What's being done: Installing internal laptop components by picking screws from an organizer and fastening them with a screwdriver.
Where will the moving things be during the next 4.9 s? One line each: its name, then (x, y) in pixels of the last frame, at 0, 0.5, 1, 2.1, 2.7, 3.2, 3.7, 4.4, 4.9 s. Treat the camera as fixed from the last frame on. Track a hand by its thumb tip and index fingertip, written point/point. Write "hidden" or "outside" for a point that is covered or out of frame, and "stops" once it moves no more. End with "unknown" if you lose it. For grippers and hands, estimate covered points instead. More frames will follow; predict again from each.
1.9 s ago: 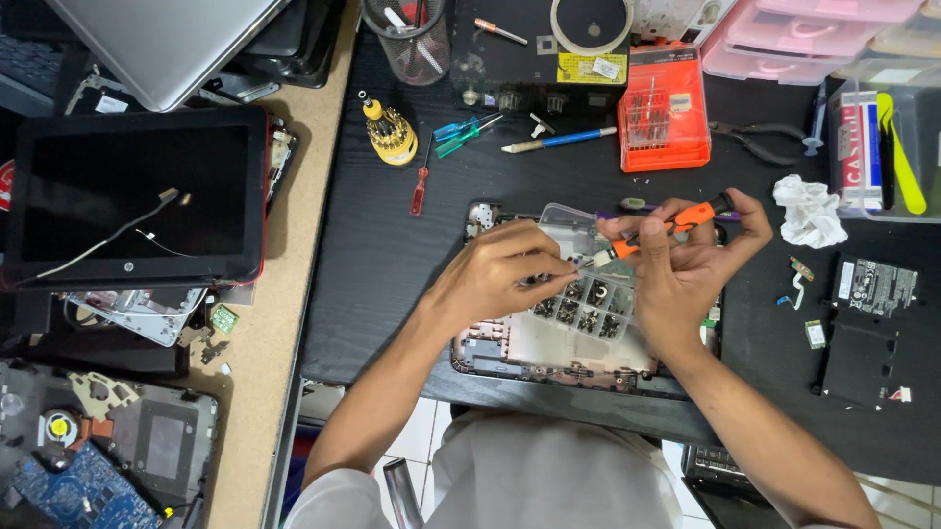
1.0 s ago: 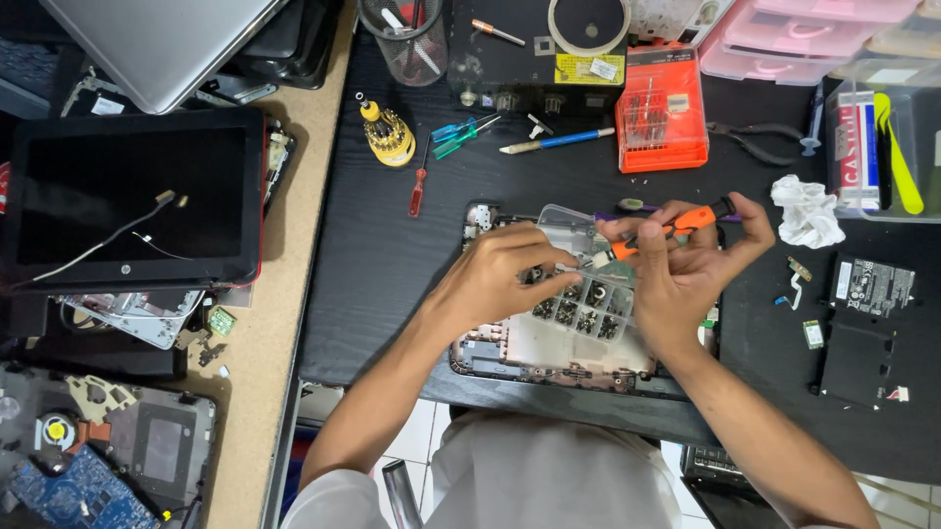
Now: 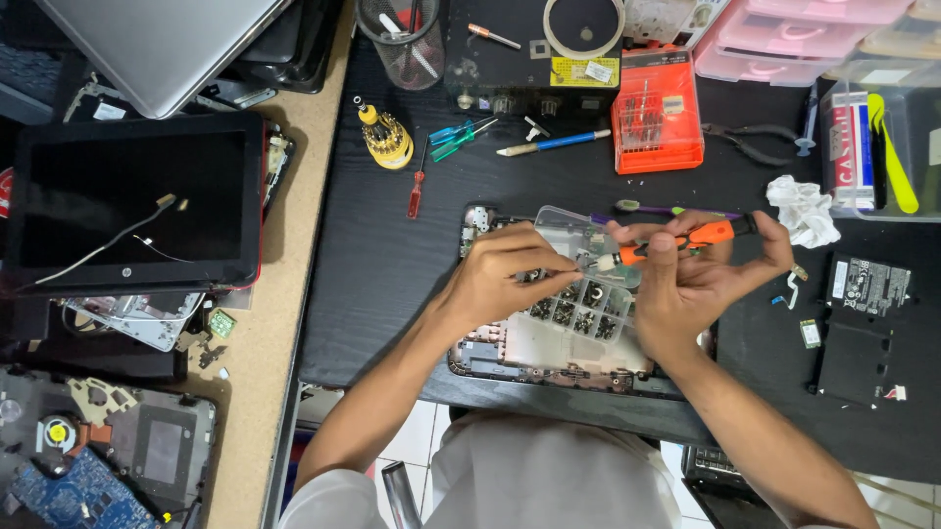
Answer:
orange and black screwdriver: (675, 245) (668, 255) (658, 232) (649, 235) (675, 221) (666, 226) (656, 236) (698, 221) (704, 220)
left hand: (581, 276)/(572, 268) (580, 278)/(575, 270) (577, 276)/(583, 232) (578, 274)/(583, 272) (553, 284)/(555, 282) (579, 289)/(575, 262) (600, 272)/(596, 256) (562, 285)/(557, 282) (561, 266)/(567, 269)
right hand: (665, 232)/(741, 221) (647, 238)/(734, 236) (660, 216)/(725, 198) (661, 213)/(688, 196) (688, 203)/(717, 191) (672, 208)/(709, 196) (665, 215)/(712, 208) (711, 201)/(759, 199) (715, 199)/(770, 193)

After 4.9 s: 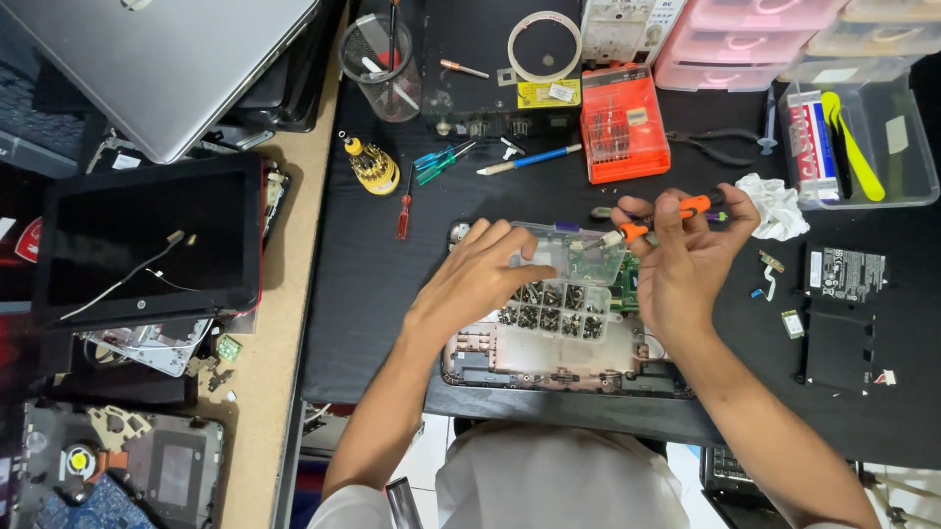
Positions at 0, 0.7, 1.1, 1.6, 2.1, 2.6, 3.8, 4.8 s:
orange and black screwdriver: (665, 219) (669, 218) (672, 219) (692, 225) (640, 229) (608, 233) (580, 233) (573, 249)
clear plastic screw organizer box: (562, 284) (557, 283) (555, 288) (514, 285) (350, 297) (338, 304) stops
left hand: (535, 271)/(541, 274) (524, 282)/(527, 285) (509, 263)/(509, 229) (454, 256)/(467, 262) (277, 317)/(291, 317) (270, 331)/(285, 330) (431, 278)/(431, 276) (541, 280)/(563, 282)
right hand: (670, 198)/(723, 190) (680, 200)/(733, 191) (681, 202)/(730, 193) (698, 202)/(749, 194) (612, 219)/(680, 194) (581, 228)/(632, 203) (587, 254)/(568, 234) (583, 243)/(599, 239)

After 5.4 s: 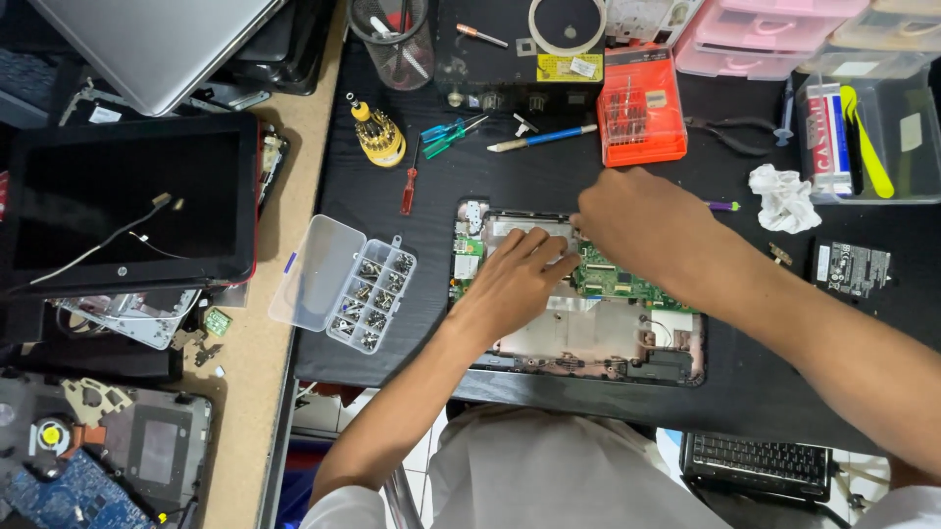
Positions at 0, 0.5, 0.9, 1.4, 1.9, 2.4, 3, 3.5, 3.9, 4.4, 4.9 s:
orange and black screwdriver: (581, 220) hidden hidden hidden hidden (669, 177) (725, 193) (666, 229) (658, 227) (642, 225) (632, 223)
left hand: (550, 263)/(575, 265) (551, 264)/(572, 266) (550, 264)/(573, 265) (549, 265)/(572, 263) (552, 267)/(573, 265) (541, 258)/(572, 252) (519, 261)/(577, 241) (527, 263)/(578, 245) stops
right hand: (607, 237)/(616, 234) (603, 229)/(610, 229) (613, 229)/(603, 223) (597, 230)/(597, 223) (595, 226)/(608, 232) (645, 179)/(663, 185) (714, 194)/(718, 188) (648, 236)/(643, 226) (643, 236)/(639, 225) (624, 235)/(623, 229) (620, 237)/(617, 225)

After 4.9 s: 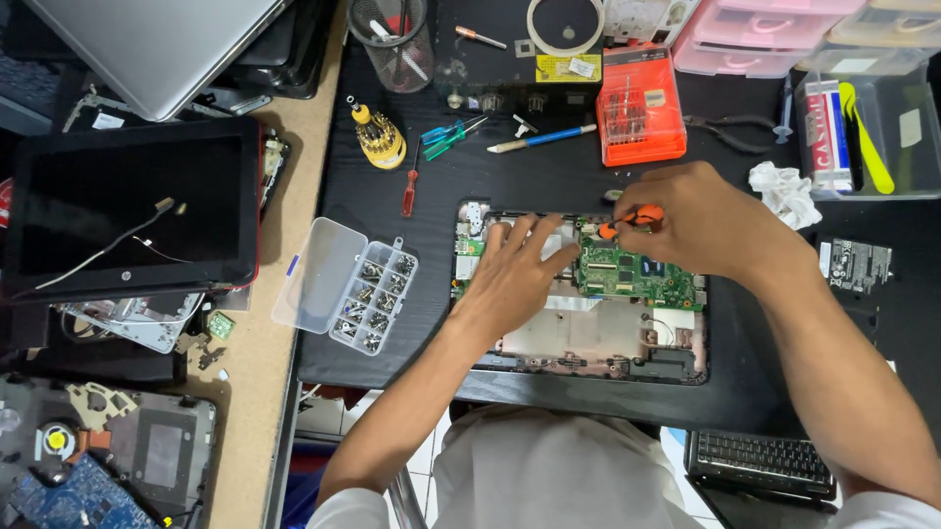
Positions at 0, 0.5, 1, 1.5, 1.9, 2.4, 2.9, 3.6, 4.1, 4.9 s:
orange and black screwdriver: (632, 220) (593, 225) (615, 213) (616, 212) (616, 211) (607, 220) (587, 223) (596, 228) (596, 229) (565, 291)
left hand: (532, 263)/(572, 247) (546, 267)/(569, 254) (546, 266)/(568, 254) (547, 267)/(569, 255) (546, 268)/(568, 256) (546, 268)/(569, 254) (549, 267)/(571, 255) (548, 270)/(571, 256) (547, 270)/(570, 256) (476, 308)/(483, 305)
right hand: (621, 235)/(617, 223) (587, 212)/(615, 238) (610, 217)/(612, 220) (605, 213)/(611, 216) (605, 214)/(613, 211) (601, 218)/(612, 222) (585, 220)/(595, 219) (584, 242)/(578, 190) (606, 236)/(597, 212) (563, 304)/(563, 287)

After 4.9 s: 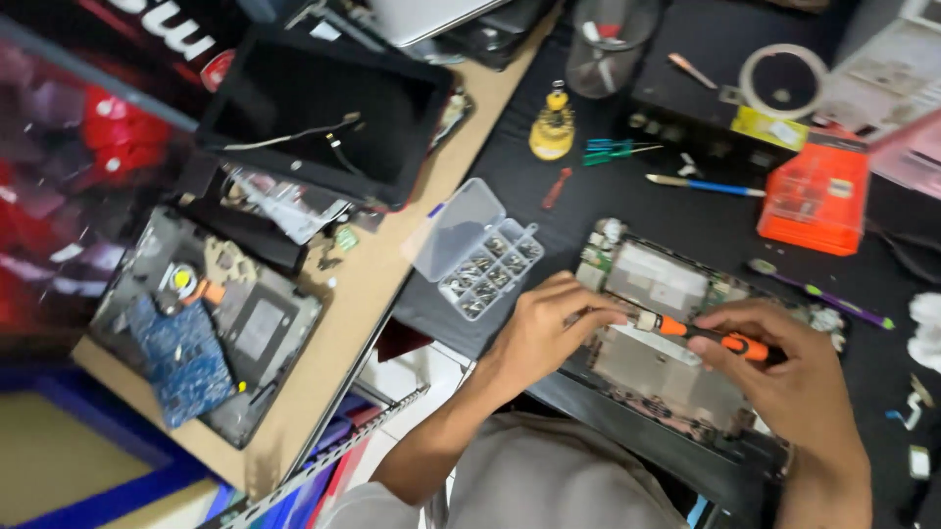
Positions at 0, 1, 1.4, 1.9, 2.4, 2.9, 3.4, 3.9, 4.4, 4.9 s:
orange and black screwdriver: (703, 335) (614, 238) (582, 222) (580, 213) (554, 203) (547, 215) (542, 214) (570, 201) (573, 205) (620, 207)
left hand: (618, 315)/(624, 314) (471, 256)/(478, 248) (455, 251)/(471, 232) (449, 247)/(472, 229) (516, 276)/(503, 253) (520, 285)/(509, 262) (523, 287)/(509, 264) (532, 261)/(517, 242) (537, 253)/(525, 252) (554, 257)/(549, 253)
right hand: (696, 346)/(701, 330) (603, 242)/(624, 230) (576, 228)/(596, 209) (575, 218)/(602, 196) (548, 214)/(585, 180) (546, 224)/(568, 190) (543, 226)/(559, 192) (568, 209)/(604, 170) (571, 213)/(610, 175) (617, 209)/(676, 167)

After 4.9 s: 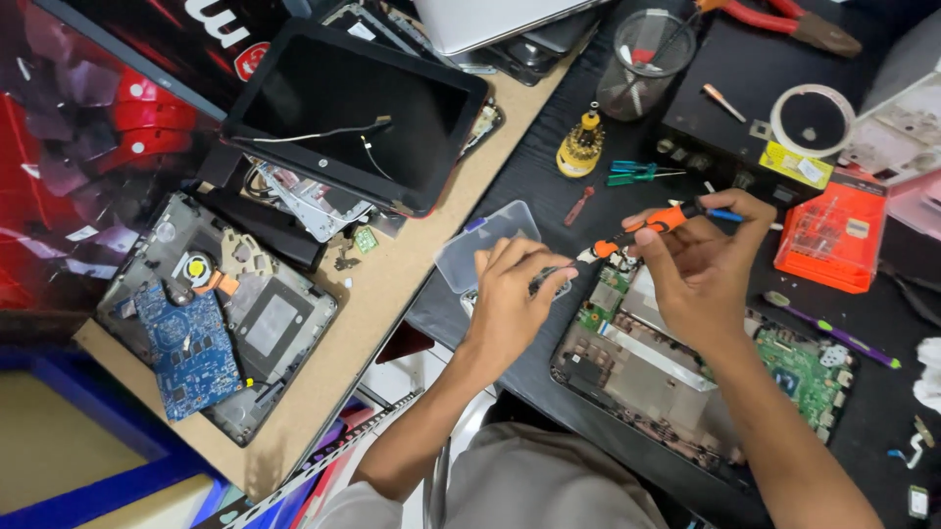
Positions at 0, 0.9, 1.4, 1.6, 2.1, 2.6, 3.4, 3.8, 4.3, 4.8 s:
orange and black screwdriver: (644, 231) (885, 396) (850, 329) (821, 318) (805, 311) (784, 312) (760, 317) (761, 314) (759, 313) (748, 306)
left hand: (572, 274)/(567, 270) (740, 347)/(744, 341) (692, 345)/(738, 339) (695, 342)/(739, 338) (690, 343)/(733, 339) (686, 346)/(734, 340) (676, 344)/(728, 342) stops
right hand: (641, 232)/(703, 196) (867, 385)/outside (818, 337)/(908, 320) (803, 329)/(885, 311) (784, 320)/(851, 304) (775, 328)/(778, 303) (785, 330)/(776, 314) (772, 319)/(775, 321) (792, 326)/(773, 308) (765, 320)/(771, 321)

